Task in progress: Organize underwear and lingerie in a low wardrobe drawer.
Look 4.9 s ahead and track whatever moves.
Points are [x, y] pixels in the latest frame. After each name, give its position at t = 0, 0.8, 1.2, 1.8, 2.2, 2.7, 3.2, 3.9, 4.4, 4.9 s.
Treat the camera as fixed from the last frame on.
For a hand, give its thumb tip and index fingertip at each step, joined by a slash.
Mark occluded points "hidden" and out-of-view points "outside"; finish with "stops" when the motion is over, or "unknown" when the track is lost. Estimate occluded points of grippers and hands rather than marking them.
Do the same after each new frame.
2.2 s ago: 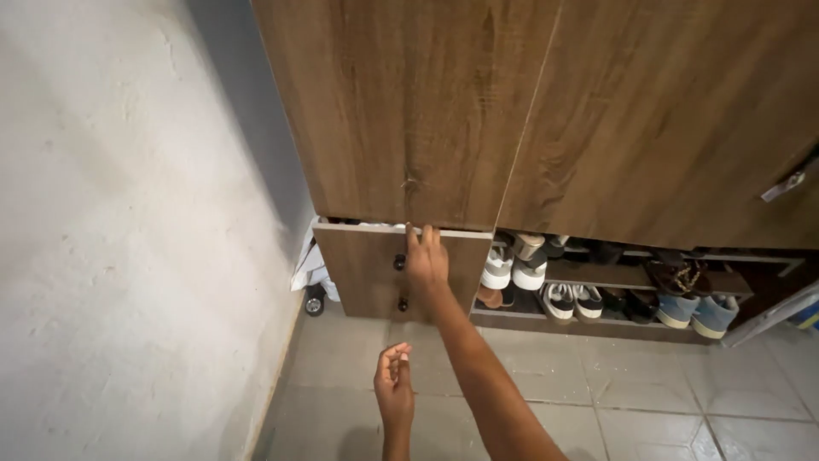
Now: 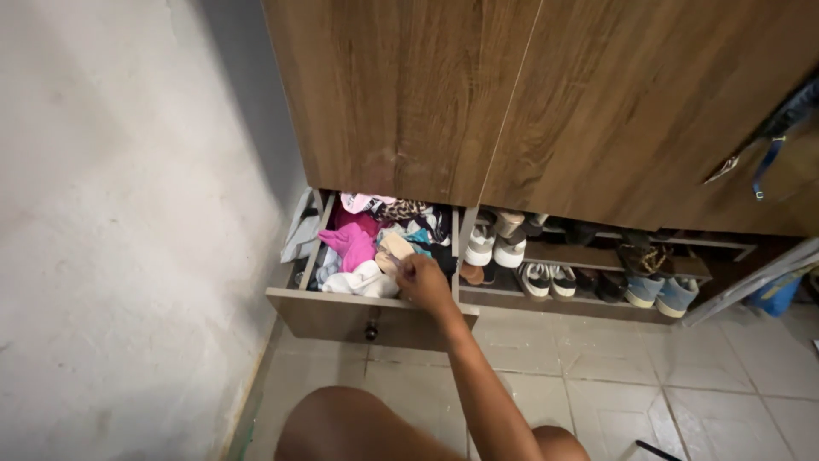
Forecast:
bundle of pale pink, beige and patterned underwear: [397, 228] [395, 242] [391, 237] [388, 247] [383, 254] [441, 225] [547, 243] [505, 312] [490, 304] [490, 304]
bundle of white and bright pink underwear: [353, 259] [353, 259] [353, 259] [353, 259] [353, 259] [353, 259] [353, 259] [426, 237] [407, 252] [395, 263]
left hand: [542, 425]/[562, 383] [391, 271]/[372, 257] [379, 231]/[362, 217] [380, 266]/[370, 256] [389, 302]/[386, 268] [407, 283]/[370, 244] [423, 295]/[412, 252] [417, 244]/[420, 241] [340, 225]/[334, 223] [339, 229]/[335, 230]
right hand: [394, 281]/[403, 273] [392, 292]/[413, 247] [397, 298]/[401, 269] [394, 269]/[422, 235] [400, 292]/[391, 258] [461, 251]/[465, 242] [562, 274]/[560, 261] [513, 312]/[522, 289] [387, 305]/[390, 272] [391, 269]/[405, 265]

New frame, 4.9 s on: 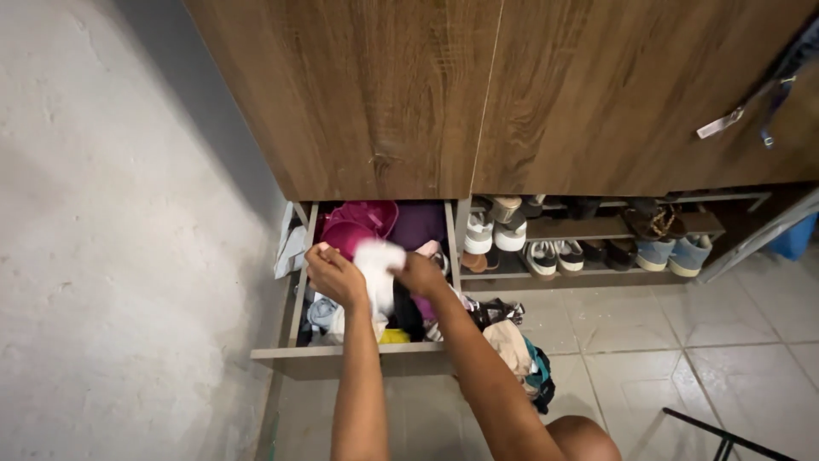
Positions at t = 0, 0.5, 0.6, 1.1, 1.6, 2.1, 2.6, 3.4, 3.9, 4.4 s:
bundle of white and bright pink underwear: [393, 278] [522, 253] [535, 257] [517, 322] stops
bundle of cream, grey and yellow garments: [328, 318] [346, 311] [349, 312] [410, 279] [394, 303] [385, 293] [400, 296] [491, 303] [505, 344] [505, 344]
magenta and purple padded bras: [366, 225] [366, 225] [366, 225] [366, 225] [366, 225] [366, 225] [366, 225] [366, 225] [355, 237] [380, 246]
pink leopard-print garment: hidden hidden hidden hidden hidden hidden hidden [439, 245] [427, 254] [431, 279]
left hand: [328, 247]/[324, 248] [404, 291]/[366, 270] [410, 297]/[379, 272] [398, 239]/[408, 235] [375, 277]/[320, 276] [349, 284]/[327, 288] [381, 277]/[375, 283] [459, 282]/[465, 275] [364, 272]/[318, 245] [378, 262]/[347, 255]
right hand: [391, 276]/[405, 269] [522, 247]/[527, 233] [532, 254]/[539, 243] [472, 272]/[485, 238] [407, 296]/[402, 273] [407, 302]/[410, 254] [410, 278]/[425, 228] [477, 284]/[468, 246] [452, 254]/[449, 236] [413, 268]/[415, 207]

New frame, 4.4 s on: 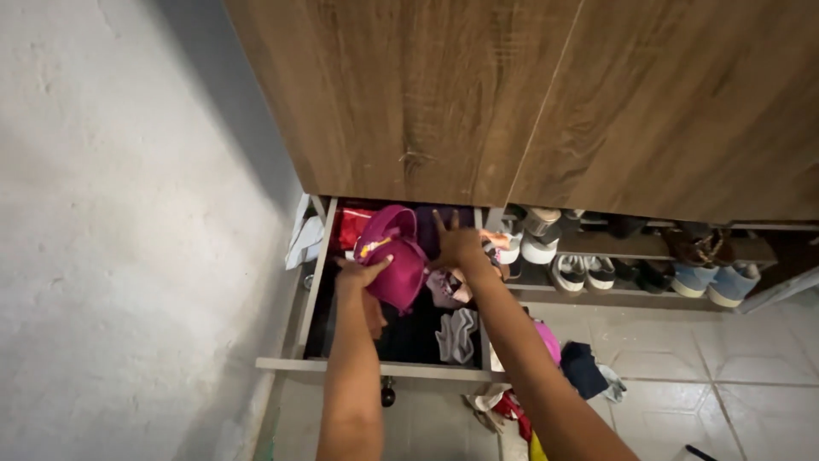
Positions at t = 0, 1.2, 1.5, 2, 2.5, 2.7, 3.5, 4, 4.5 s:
magenta and purple padded bras: [401, 255] [439, 257] [511, 238] [519, 309] [531, 357] stops
pink leopard-print garment: [448, 287] [495, 326] [574, 316] [584, 319] [491, 302] [491, 302] [557, 335] [542, 350] [540, 396]
red and cream satin cloth: [354, 227] [354, 227] [354, 227] [374, 242] [374, 275] [381, 303] [428, 329] [446, 292] [601, 281]
folded black and red garments: hidden hidden hidden hidden [432, 256] [433, 252] [539, 273] [513, 294] [516, 315]
small white cloth: [457, 336] [457, 336] [457, 336] [457, 336] [457, 336] [457, 336] [463, 317] [474, 256] [634, 288]
left hand: [393, 263]/[361, 251] [449, 269]/[456, 264] [515, 281]/[522, 269] [408, 278]/[395, 225] [421, 318]/[422, 274] [436, 300]/[436, 288] [455, 319]/[436, 296] [460, 253]/[466, 252] [586, 293]/[577, 228]
right hand: [430, 275]/[437, 210] [480, 282]/[484, 228] [564, 277]/[569, 206] [549, 303]/[538, 274] [485, 245]/[479, 233] [443, 255]/[438, 231] [553, 277]/[567, 265] [532, 293]/[552, 264] [565, 284]/[586, 255]

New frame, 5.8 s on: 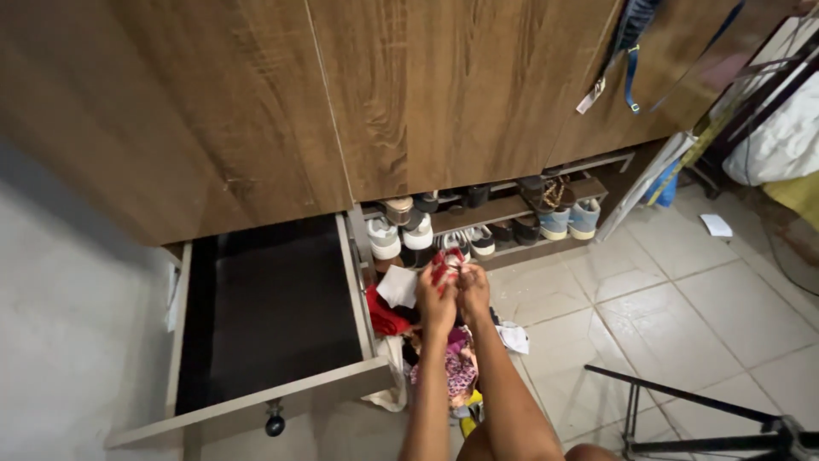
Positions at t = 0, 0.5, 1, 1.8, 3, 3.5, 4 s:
red and cream satin cloth: [447, 269] [438, 295] [426, 299] [456, 302] [457, 325] [435, 331] [416, 325]
left hand: [450, 282]/[431, 268] [428, 311]/[424, 306] [426, 309]/[421, 302] [412, 320]/[395, 314] [432, 345]/[417, 332] [425, 303]/[421, 291] [380, 314]/[386, 306]
right hand: [463, 269]/[462, 267] [454, 273]/[454, 273] [433, 295]/[436, 299] [492, 271]/[486, 273] [471, 280]/[473, 278] [426, 310]/[423, 306] [429, 297]/[434, 272]

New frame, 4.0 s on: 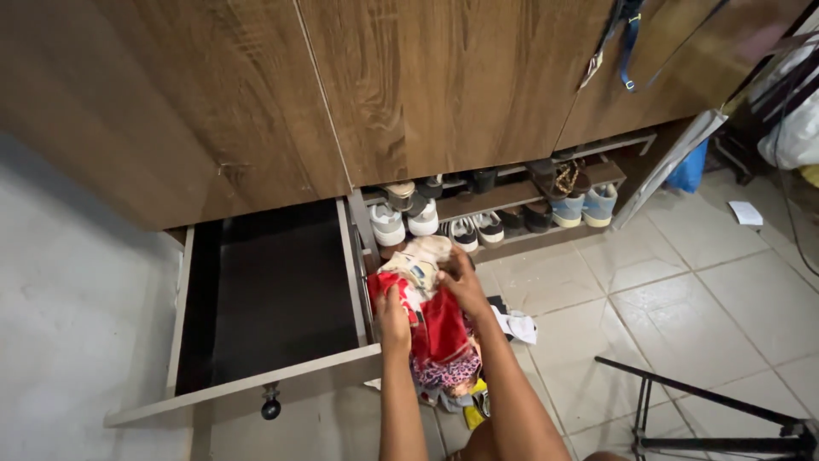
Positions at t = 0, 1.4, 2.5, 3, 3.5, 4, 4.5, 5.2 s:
red and cream satin cloth: [426, 297] [424, 261] [432, 269] [415, 273] [426, 261] [415, 242] [417, 265] [426, 251]
left hand: [391, 285]/[398, 278] [390, 207]/[400, 207] [403, 213]/[406, 214] [416, 222]/[428, 223] [437, 248]/[425, 209] [407, 210]/[413, 210] [402, 213]/[411, 224] [418, 222]/[411, 208]
right hand: [440, 269]/[445, 246] [455, 226]/[461, 212] [469, 223]/[474, 226] [425, 235]/[441, 226] [443, 226]/[442, 221] [436, 235]/[442, 219] [419, 247]/[421, 243] [446, 230]/[445, 225]

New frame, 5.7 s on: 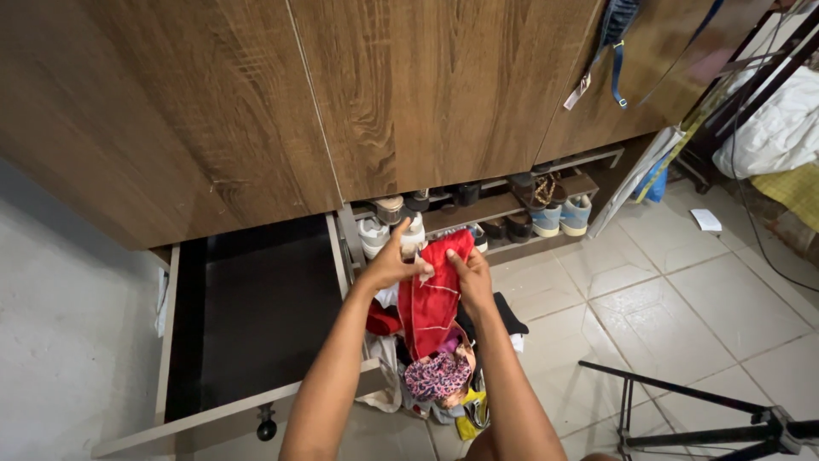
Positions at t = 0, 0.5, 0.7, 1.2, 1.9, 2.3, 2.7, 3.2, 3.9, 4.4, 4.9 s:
red and cream satin cloth: [431, 287] [423, 282] [421, 281] [434, 290] [447, 278] [437, 274] [451, 252] [431, 249] [439, 252] [431, 247] [421, 273]
left hand: [430, 271]/[411, 220] [419, 253]/[416, 212] [418, 254]/[426, 233] [437, 278]/[432, 226] [432, 268]/[421, 231] [425, 263]/[413, 220] [430, 253]/[431, 271] [418, 245]/[425, 247] [417, 240]/[429, 250] [419, 244]/[420, 228] [413, 236]/[424, 241]
right hand: [449, 252]/[447, 247] [441, 258]/[459, 234] [434, 269]/[448, 242] [443, 260]/[452, 258] [454, 250]/[454, 245] [457, 255]/[459, 246] [457, 252]/[464, 249] [426, 263]/[447, 245] [447, 260]/[454, 239] [434, 262]/[460, 237] [447, 259]/[466, 238]

